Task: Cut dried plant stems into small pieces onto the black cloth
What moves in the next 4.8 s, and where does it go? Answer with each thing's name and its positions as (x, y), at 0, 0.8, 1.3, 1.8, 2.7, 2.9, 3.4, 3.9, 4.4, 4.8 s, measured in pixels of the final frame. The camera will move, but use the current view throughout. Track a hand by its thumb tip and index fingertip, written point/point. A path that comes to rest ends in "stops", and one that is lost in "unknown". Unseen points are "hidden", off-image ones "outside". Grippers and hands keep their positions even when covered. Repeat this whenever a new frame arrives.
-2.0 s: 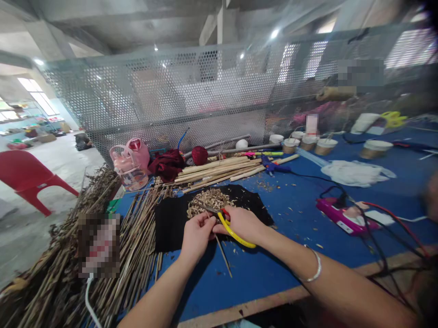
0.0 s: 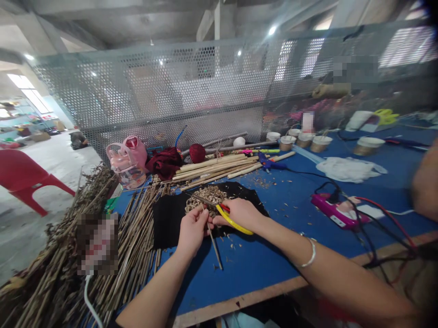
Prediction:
yellow and red handled scissors: (219, 210) (221, 198) (219, 202) (217, 205) stops
thin dried plant stem: (214, 243) (201, 242) (208, 237) (210, 237) (211, 240) (210, 239) (209, 236) (211, 235) stops
left hand: (211, 209)/(210, 207) (201, 206)/(203, 207) (203, 204)/(203, 205) (208, 208)/(205, 206) stops
right hand: (213, 220)/(226, 213) (214, 207)/(224, 202) (214, 219)/(219, 199) (211, 227)/(219, 202) (208, 224)/(219, 211) (208, 222)/(220, 212) (208, 224)/(219, 209) (208, 226)/(219, 206) (207, 225)/(219, 210) (208, 222)/(219, 211)

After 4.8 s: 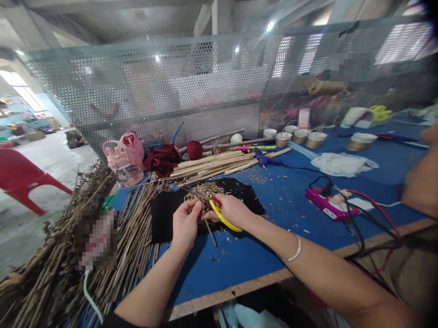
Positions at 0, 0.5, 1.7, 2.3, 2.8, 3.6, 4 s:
thin dried plant stem: (209, 229) (208, 227) (212, 226) (211, 227) (211, 228) (204, 220) (208, 226)
right hand: (205, 217)/(216, 207) (206, 222)/(216, 204) (204, 218)/(214, 207) (205, 217)/(218, 206) (205, 226)/(215, 204) (206, 215)/(216, 203) (206, 219)/(216, 203)

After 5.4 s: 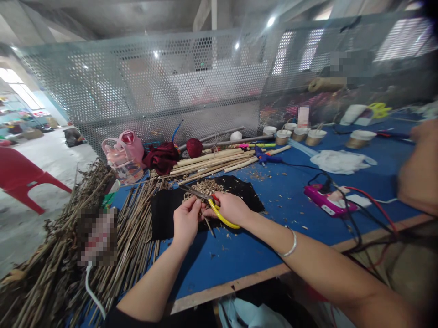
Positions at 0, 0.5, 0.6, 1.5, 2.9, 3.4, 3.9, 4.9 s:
thin dried plant stem: (207, 222) (206, 222) (206, 221) (206, 213) (205, 217) stops

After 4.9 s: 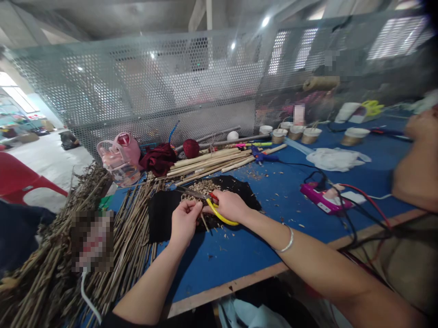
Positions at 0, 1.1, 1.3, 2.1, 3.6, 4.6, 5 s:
yellow and red handled scissors: (209, 201) (208, 203) (207, 203) (221, 194) (206, 199) stops
thin dried plant stem: (203, 219) (201, 219) (199, 220) (191, 211) (197, 207) stops
left hand: (203, 202)/(200, 206) (201, 202)/(197, 206) (200, 200)/(194, 204) (193, 199)/(192, 199) (201, 201)/(199, 192) (199, 200)/(196, 194) (201, 200)/(198, 190)
right hand: (203, 210)/(216, 203) (200, 218)/(212, 203) (199, 216)/(212, 204) (213, 200)/(223, 197) (197, 214)/(211, 196) stops

